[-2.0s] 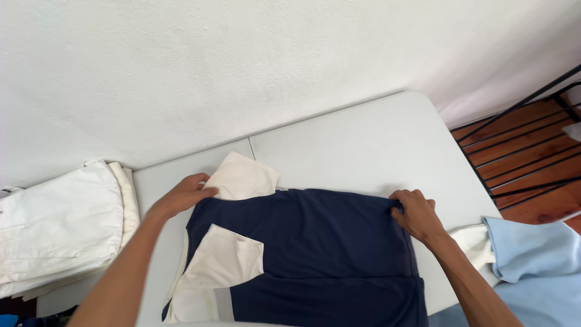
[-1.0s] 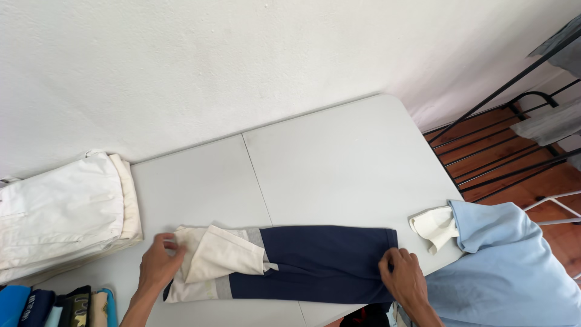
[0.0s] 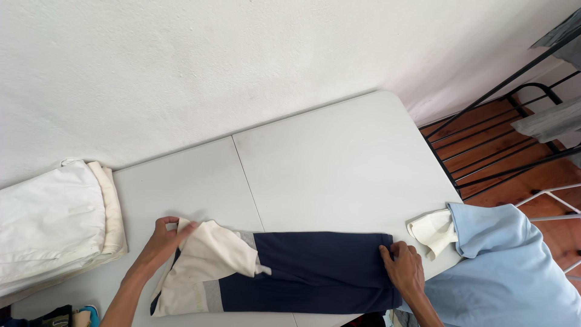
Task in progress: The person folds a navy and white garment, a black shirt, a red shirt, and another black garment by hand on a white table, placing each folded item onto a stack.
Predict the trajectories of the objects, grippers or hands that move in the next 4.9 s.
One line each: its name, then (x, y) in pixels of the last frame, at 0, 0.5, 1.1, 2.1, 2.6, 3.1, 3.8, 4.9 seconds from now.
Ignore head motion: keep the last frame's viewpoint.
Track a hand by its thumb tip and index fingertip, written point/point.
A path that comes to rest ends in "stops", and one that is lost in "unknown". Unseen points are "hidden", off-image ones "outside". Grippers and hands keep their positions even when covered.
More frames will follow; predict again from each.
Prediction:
navy and white shirt: (281, 272) (281, 272) (285, 274) (277, 269) (278, 273) (283, 269) (277, 271) (277, 256)
left hand: (194, 222)/(174, 218) (192, 264)/(173, 230) (208, 250)/(196, 236) (168, 229)/(175, 224) (182, 255)/(184, 254) (187, 256)/(191, 240) (229, 268)/(223, 240) (243, 265)/(224, 238)
right hand: (381, 246)/(393, 251) (387, 236)/(400, 238) (335, 278)/(331, 255) (392, 264)/(382, 248) (392, 278)/(382, 256) (237, 268)/(245, 245) (329, 260)/(342, 237) (372, 236)/(397, 236)

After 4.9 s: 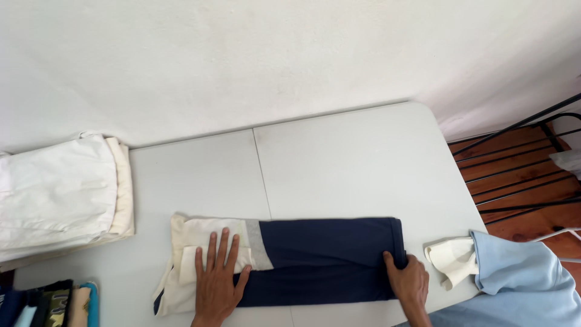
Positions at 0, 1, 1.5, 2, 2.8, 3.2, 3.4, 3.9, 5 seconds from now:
navy and white shirt: (283, 263) (228, 270) (229, 269) (231, 271) (223, 270) (227, 272) (185, 264) (230, 274) (220, 272)
left hand: (247, 268)/(232, 237) (187, 265)/(173, 245) (228, 265)/(228, 235) (226, 285)/(221, 254) (216, 274)/(207, 242) (219, 271)/(202, 240) (182, 258)/(213, 247) (202, 263)/(230, 262) (206, 290)/(201, 259)
right hand: (385, 254)/(411, 258) (279, 290)/(299, 274) (237, 261)/(246, 235) (266, 259)/(282, 237) (259, 248)/(282, 235) (266, 266)/(284, 256) (195, 283)/(212, 252) (276, 256)/(287, 255) (253, 256)/(280, 246)

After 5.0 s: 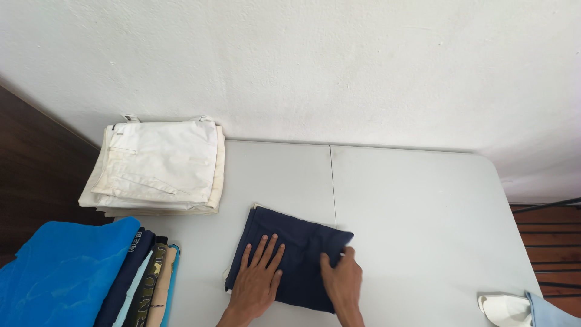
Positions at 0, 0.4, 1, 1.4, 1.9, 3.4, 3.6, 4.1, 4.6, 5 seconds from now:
navy and white shirt: (292, 258) (265, 256) (268, 247) (265, 242) outside outside outside outside hidden hidden
left hand: (281, 270)/(282, 242) (253, 257)/(255, 247) (263, 252)/(240, 238) (273, 278)/(260, 253) outside outside outside outside outside outside
right hand: (322, 252)/(343, 250) (284, 240)/(283, 228) (268, 251)/(277, 228) (269, 239)/(287, 239) (113, 248)/(47, 267) (103, 281)/(102, 257) (50, 284)/(45, 258) outside/(48, 299) outside outside

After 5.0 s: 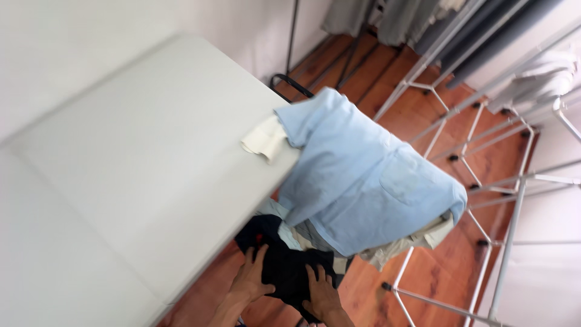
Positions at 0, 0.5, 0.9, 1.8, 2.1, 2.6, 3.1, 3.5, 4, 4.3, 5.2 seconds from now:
black shirt: (290, 272) (319, 257) (361, 221) (368, 225) hidden outside outside outside outside outside (68, 220)
left hand: (273, 282)/(271, 244) (326, 238)/(320, 231) (372, 159)/(362, 151) outside (54, 171)/(122, 149) outside outside outside outside outside outside
right hand: (307, 299)/(310, 264) (321, 275)/(333, 251) (379, 220)/(380, 199) (445, 162)/(436, 130) (93, 230)/(96, 56) (96, 118)/(116, 108) (28, 4)/(64, 34) outside outside outside (234, 198)/(220, 186)

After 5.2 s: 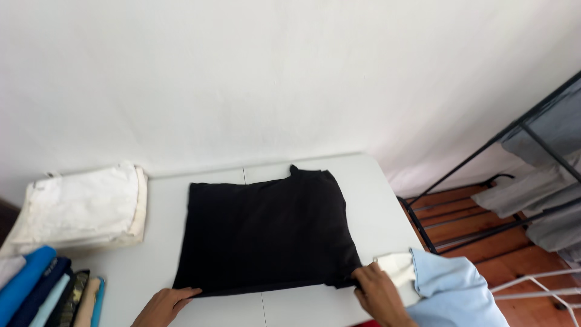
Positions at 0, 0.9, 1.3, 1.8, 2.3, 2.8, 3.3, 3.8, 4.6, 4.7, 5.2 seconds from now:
black shirt: (268, 234) (275, 241) stops
left hand: (193, 301)/(203, 291) (195, 261)/(184, 258) (194, 289)/(187, 289) (187, 299)/(184, 294) (192, 298)/(185, 303) (202, 274)/(191, 283) (193, 266)/(186, 269) (190, 291)/(184, 296) (189, 278)/(187, 274) (200, 256)/(201, 248) (222, 212)/(223, 197)
right hand: (359, 290)/(355, 275) (356, 256)/(371, 239) (372, 275)/(375, 272) (383, 268)/(387, 268) (389, 275)/(386, 267) (350, 240)/(357, 221) (348, 224)/(355, 212) (380, 277)/(387, 275) (362, 248)/(367, 238) (347, 230)/(350, 220) (331, 193)/(322, 169)

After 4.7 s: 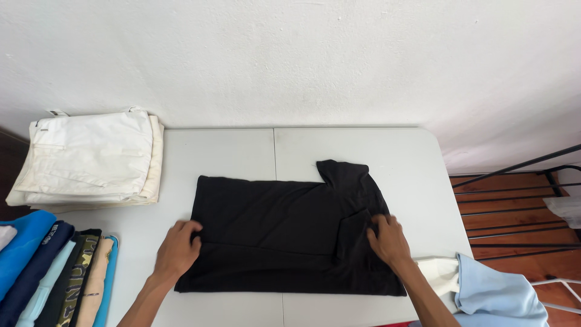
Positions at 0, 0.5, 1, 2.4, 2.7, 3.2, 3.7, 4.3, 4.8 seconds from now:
black shirt: (286, 234) (287, 234) (288, 233) (284, 233) (288, 245) (289, 254) (290, 254) (293, 248) (290, 253)
left hand: (197, 238)/(198, 229) (226, 190)/(229, 171) (213, 192)/(212, 188) (208, 195)/(203, 194) (201, 224)/(196, 219) (192, 262)/(189, 254) (208, 228)/(198, 212) (224, 221)/(218, 203) (214, 253)/(217, 242)
right hand: (368, 230)/(374, 219) (355, 182)/(349, 152) (364, 178)/(359, 159) (367, 164)/(363, 160) (391, 217)/(373, 200) (379, 306)/(365, 284) (361, 261)/(357, 247) (363, 233)/(375, 222) (337, 292)/(341, 269)

